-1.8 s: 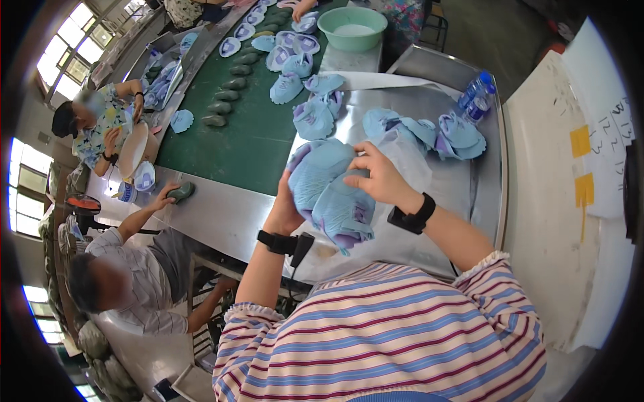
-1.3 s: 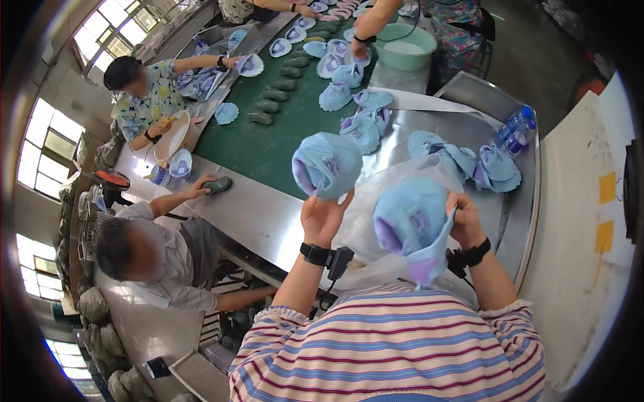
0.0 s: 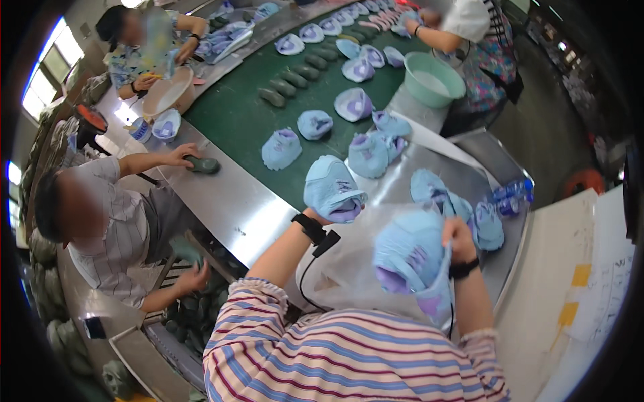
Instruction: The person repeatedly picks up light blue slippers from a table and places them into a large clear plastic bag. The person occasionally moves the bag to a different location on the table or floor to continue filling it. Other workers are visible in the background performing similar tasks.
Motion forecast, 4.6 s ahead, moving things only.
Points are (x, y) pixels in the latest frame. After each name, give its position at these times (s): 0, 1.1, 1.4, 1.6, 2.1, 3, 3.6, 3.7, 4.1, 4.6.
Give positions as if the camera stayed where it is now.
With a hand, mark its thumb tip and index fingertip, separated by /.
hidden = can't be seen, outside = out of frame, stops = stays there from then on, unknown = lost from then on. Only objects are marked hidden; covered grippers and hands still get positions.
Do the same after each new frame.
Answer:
bunch of light blue shoe uppers: (413, 258) (292, 165) (217, 96) (214, 96) (214, 96) hidden hidden hidden hidden hidden
empty clear plastic bag: (357, 261) (357, 261) (357, 261) (373, 257) (375, 196) outside outside outside outside outside
left hand: (340, 188)/(355, 188) (270, 156)/(267, 153) (223, 102)/(216, 103) (306, 190)/(306, 169) (326, 259)/(341, 243) outside outside outside outside unknown
right hand: (441, 245)/(440, 240) (384, 206)/(385, 190) (414, 247)/(416, 232) (442, 253)/(456, 232) (391, 300)/(408, 249) outside outside outside outside outside

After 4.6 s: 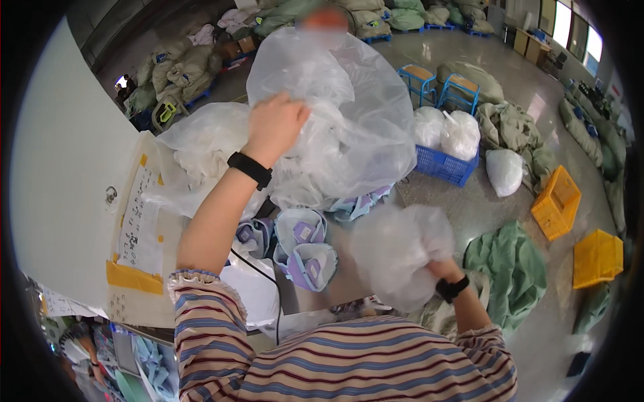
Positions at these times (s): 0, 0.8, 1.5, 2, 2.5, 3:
empty clear plastic bag: (401, 253) (418, 157) (387, 273) (392, 137) hidden hidden
large translucent plastic bag: (332, 116) (376, 133) (311, 150) (380, 156) (330, 168) (342, 160)
crumpled white plastic wad: (226, 252) (226, 252) (226, 252) (226, 252) (228, 253) (310, 280)
left hand: (304, 107)/(299, 99) (371, 223)/(369, 218) (216, 163)/(221, 160) (300, 243)/(289, 227) (248, 253)/(238, 232) (291, 281)/(292, 242)
right hand: (421, 263)/(416, 249) (403, 173)/(402, 155) (383, 227)/(375, 197) (372, 149)/(389, 136) (324, 150)/(330, 134) (296, 168)/(294, 167)

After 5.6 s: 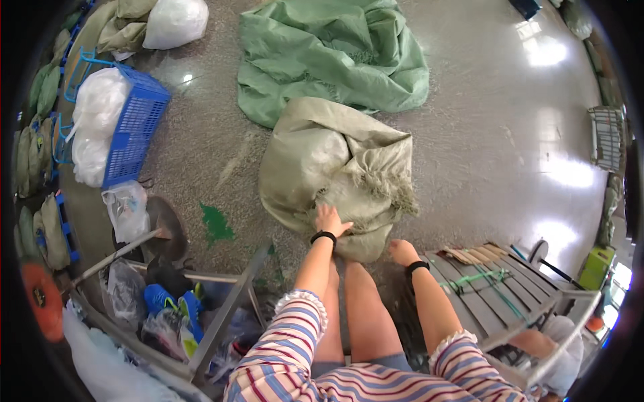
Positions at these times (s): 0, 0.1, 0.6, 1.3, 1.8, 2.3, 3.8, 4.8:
beige woven sack: (337, 176) (336, 175) (313, 161) (213, 130) (262, 141) (291, 158) (303, 212) hidden
left hand: (348, 230)/(330, 211) (353, 226)/(334, 206) (216, 180)/(220, 157) (81, 156)/(91, 132) (265, 178)/(266, 161) (304, 210)/(305, 203) (189, 263)/(187, 242) outside
right hand: (389, 250)/(388, 246) (388, 241)/(387, 237) (348, 190)/(351, 186) (307, 226)/(307, 225) (311, 185)/(302, 173) (323, 185)/(325, 182) unknown

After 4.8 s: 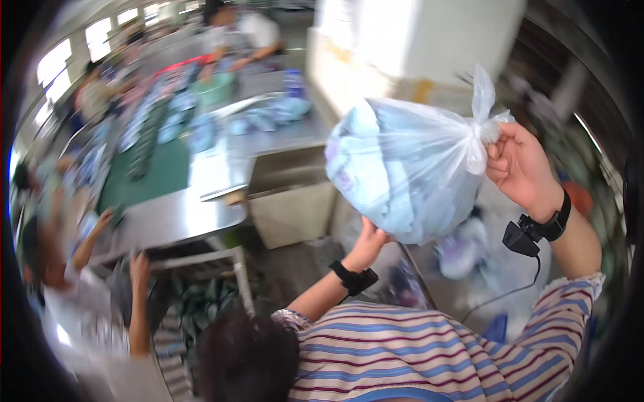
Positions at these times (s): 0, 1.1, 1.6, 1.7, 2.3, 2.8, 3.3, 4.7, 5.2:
clear bag of blue shoe uppers: (408, 171) (198, 157) (190, 132) (191, 131) (186, 139) (189, 140) (208, 155) (194, 144) (201, 168)
left hand: (383, 227)/(382, 209) (200, 191)/(191, 182) (204, 162)/(194, 162) (203, 159)/(193, 160) (197, 158)/(193, 156) (177, 170)/(167, 164) (129, 202)/(128, 199) (183, 196)/(175, 188) (168, 204)/(163, 212)
right hand: (497, 122)/(486, 136) (209, 42)/(211, 47) (194, 151)/(189, 148) (191, 148)/(189, 147) (207, 146)/(200, 139) (211, 127)/(203, 124) (236, 100)/(238, 92) (226, 134)/(214, 129) (211, 137)/(217, 140)

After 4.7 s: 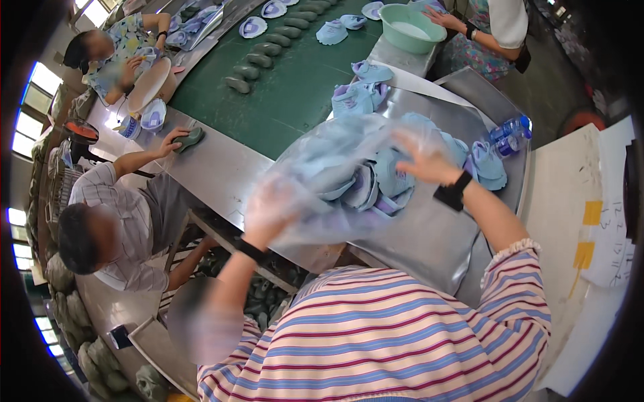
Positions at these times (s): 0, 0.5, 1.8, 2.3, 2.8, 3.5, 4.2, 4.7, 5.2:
light blue shoe upper bundle: hidden hidden (332, 184) (338, 192) (343, 162) (366, 188) (298, 106) (231, 114) (189, 85)
light blue and purple shoe upper: hidden hidden hidden hidden (397, 171) (376, 155) (396, 134) (450, 112) (450, 112)
left hand: (286, 208)/(282, 189) (270, 166)/(261, 162) (320, 202)/(313, 176) (314, 204)/(323, 174) (330, 168)/(315, 142) (336, 147)/(348, 145) (290, 112)/(296, 99) (220, 121)/(218, 105) (323, 204)/(326, 185)
right hand: (402, 169)/(393, 143) (383, 119)/(388, 120) (352, 200)/(351, 189) (371, 208)/(360, 188) (407, 192)/(404, 158) (371, 176)/(379, 140) (416, 153)/(416, 126) (451, 143)/(455, 121) (366, 204)/(353, 191)

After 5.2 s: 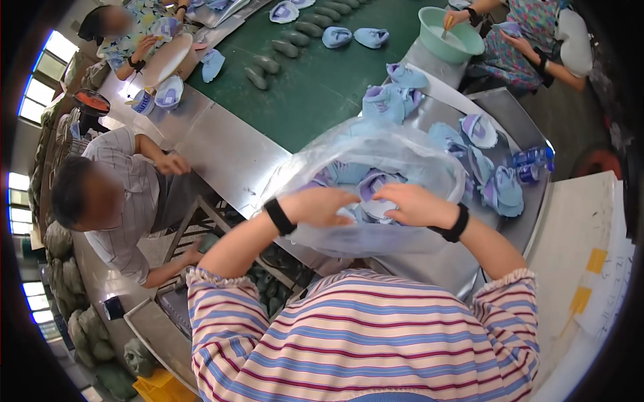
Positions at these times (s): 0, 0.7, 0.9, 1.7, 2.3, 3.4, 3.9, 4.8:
clear bag of blue shoe uppers: (362, 191) (360, 200) (347, 191) (359, 197) stops
stack of light blue shoe uppers: (380, 185) (380, 185) (384, 183) (399, 177) (404, 186) (362, 200) (252, 218) (266, 209)
left hand: (347, 213)/(352, 193) (298, 216)/(289, 186) (272, 219)/(268, 198) (304, 219)/(321, 186) (318, 178)/(315, 167) (363, 234)/(336, 170) (245, 229)/(225, 210) (246, 222)/(248, 215)
right hand: (390, 219)/(378, 203) (352, 240)/(347, 226) (344, 221)/(343, 200) (409, 175)/(408, 157) (417, 192)/(417, 155) (381, 195)/(375, 176) (332, 189)/(330, 183) (358, 192)/(359, 191)

